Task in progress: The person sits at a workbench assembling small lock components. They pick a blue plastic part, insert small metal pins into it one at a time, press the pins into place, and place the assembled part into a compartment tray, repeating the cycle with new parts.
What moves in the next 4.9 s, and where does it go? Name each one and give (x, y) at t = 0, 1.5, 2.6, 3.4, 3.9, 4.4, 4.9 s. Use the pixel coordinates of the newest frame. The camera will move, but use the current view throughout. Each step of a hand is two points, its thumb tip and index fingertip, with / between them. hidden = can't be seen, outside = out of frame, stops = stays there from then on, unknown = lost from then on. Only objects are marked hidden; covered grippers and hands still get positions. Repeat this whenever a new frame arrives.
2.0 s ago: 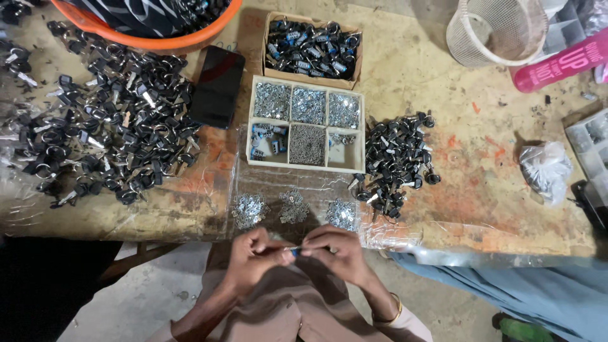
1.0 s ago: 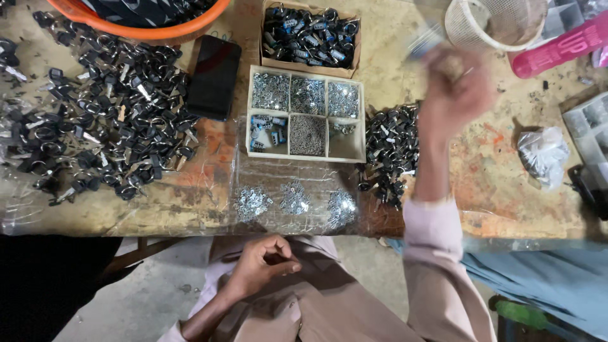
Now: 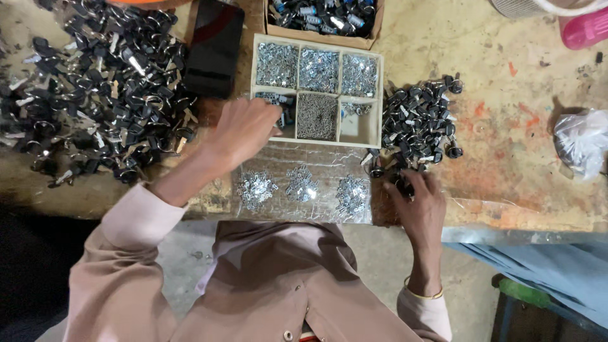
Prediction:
black-headed keys on a ring: (405, 185) hidden (341, 156) stops
left hand: (273, 128)/(265, 124) (308, 117)/(310, 103) (308, 123)/(306, 109) stops
right hand: (390, 185)/(403, 172) (330, 129)/(333, 122) (321, 116)/(321, 109) (326, 116)/(326, 108) (325, 110)/(327, 105) (314, 116)/(316, 110) (321, 115)/(318, 109)

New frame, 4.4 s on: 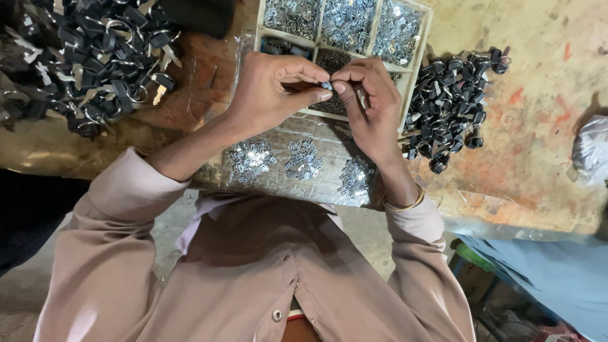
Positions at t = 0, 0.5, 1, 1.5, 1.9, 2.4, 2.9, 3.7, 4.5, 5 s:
blue-tipped slotted lock cylinder: (326, 85) (330, 85) (331, 87) (334, 85) (334, 83) (329, 86) (332, 82) (284, 187) (290, 197) (292, 195)
small white-handled tool: (366, 100) hidden hidden hidden (374, 93) (366, 107) (388, 133) hidden hidden (372, 218)
left hand: (326, 92)/(326, 75) (324, 88)/(330, 73) (325, 91)/(327, 77) (321, 89)/(326, 75) (322, 88)/(326, 75) (321, 89)/(326, 77) (323, 85)/(326, 73) (277, 191)/(273, 179) (283, 204)/(282, 192) (285, 203)/(284, 192)
right hand: (335, 83)/(339, 76) (343, 83)/(341, 75) (342, 84)/(339, 75) (349, 79)/(348, 66) (350, 80)/(352, 73) (342, 90)/(342, 79) (359, 123)/(361, 117) (323, 211)/(335, 195) (328, 209)/(352, 190) (329, 211)/(326, 209)

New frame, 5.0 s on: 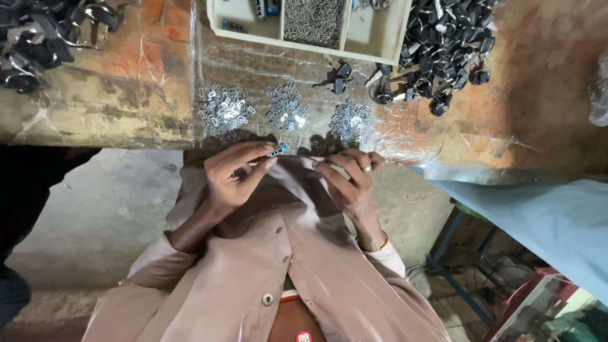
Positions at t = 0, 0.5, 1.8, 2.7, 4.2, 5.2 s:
small white-handled tool: (367, 169) (347, 152) (356, 160) (361, 149) hidden (345, 160)
right hand: (320, 166)/(317, 163) (299, 158)/(307, 143) (303, 165)/(307, 160) (292, 153)/(306, 135) (323, 163)/(338, 148) (300, 157)/(302, 152)

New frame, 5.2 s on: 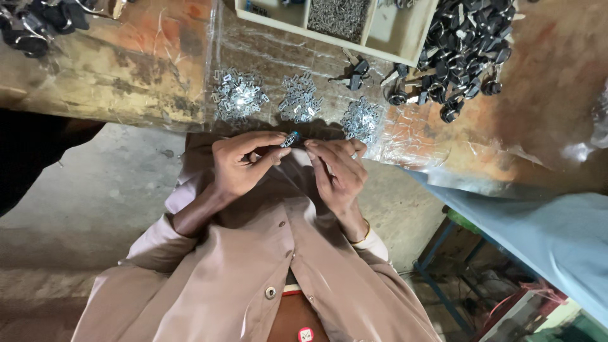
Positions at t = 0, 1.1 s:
small white-handled tool: (354, 157) (389, 146)
right hand: (309, 151)/(312, 145) (322, 133)/(333, 117)

